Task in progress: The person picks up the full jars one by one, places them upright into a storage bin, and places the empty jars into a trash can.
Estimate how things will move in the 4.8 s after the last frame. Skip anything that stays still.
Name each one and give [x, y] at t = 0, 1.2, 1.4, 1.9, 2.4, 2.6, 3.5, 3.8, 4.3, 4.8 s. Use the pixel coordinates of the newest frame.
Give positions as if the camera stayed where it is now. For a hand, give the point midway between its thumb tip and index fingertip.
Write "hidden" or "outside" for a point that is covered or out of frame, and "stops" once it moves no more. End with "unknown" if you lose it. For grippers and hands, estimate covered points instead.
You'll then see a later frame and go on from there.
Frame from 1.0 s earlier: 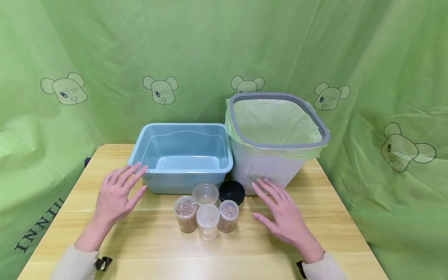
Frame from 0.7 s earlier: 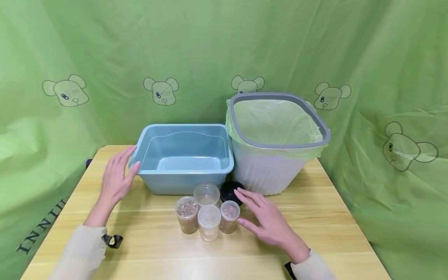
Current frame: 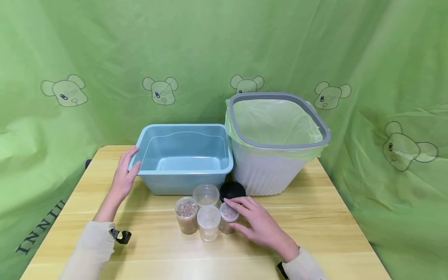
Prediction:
slim clear jar with dark filling: [228, 217] [227, 187] [220, 167] [195, 140] [197, 139] [200, 143] [200, 155] [201, 157] [201, 160] [201, 160]
right hand: [238, 211] [238, 180] [230, 161] [206, 132] [207, 133] [210, 137] [211, 148] [211, 151] [212, 155] [211, 155]

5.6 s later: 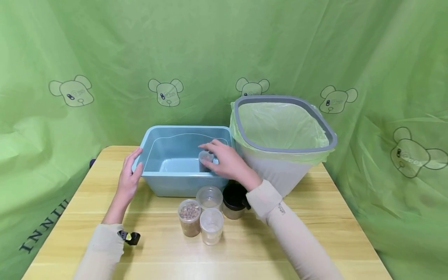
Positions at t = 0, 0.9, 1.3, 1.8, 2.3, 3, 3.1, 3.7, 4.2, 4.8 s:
wide clear jar with brown filling: [190, 218] [190, 218] [190, 219] [189, 219] [190, 218] [185, 208] [184, 204] [179, 170] [179, 145] [182, 146]
right hand: [212, 155] [196, 206] [194, 210] [195, 213] [195, 212] [192, 200] [192, 196] [186, 158] [184, 134] [189, 136]

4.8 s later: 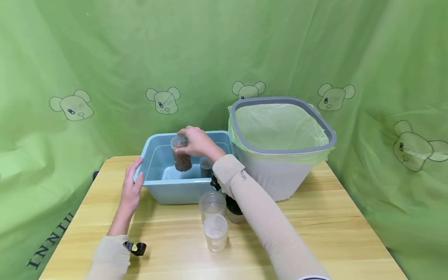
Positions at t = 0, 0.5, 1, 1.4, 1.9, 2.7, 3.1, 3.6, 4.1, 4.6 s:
wide clear jar with brown filling: [181, 152] [183, 162] [186, 166] [187, 167] stops
right hand: [188, 142] [191, 153] [194, 158] [194, 162] [194, 165] [195, 158] [196, 158] [219, 178] [226, 180] [231, 172]

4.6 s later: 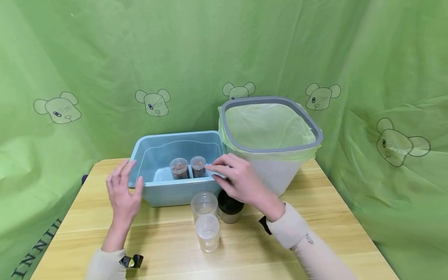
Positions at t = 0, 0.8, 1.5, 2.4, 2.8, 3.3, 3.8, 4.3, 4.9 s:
tall narrow empty clear jar: [208, 233] [208, 233] [208, 233] [210, 222] [204, 192] [206, 136] [233, 111] [256, 121] [250, 128]
left hand: [151, 169] [227, 221] [229, 226] [229, 211] [218, 176] [210, 118] [236, 97] [262, 110] [265, 122]
right hand: [221, 171] [312, 125] [319, 129] stops

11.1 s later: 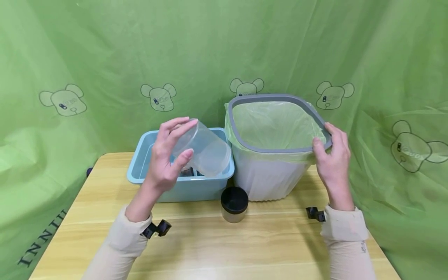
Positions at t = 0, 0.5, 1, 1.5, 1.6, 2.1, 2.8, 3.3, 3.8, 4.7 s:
wide empty clear jar: [202, 148] [222, 123] [255, 115] [259, 129] [259, 130] [258, 134] hidden hidden hidden hidden
left hand: [204, 136] [221, 109] [258, 103] [273, 120] [274, 123] [276, 131] [276, 131] [273, 131] [262, 154] [262, 205]

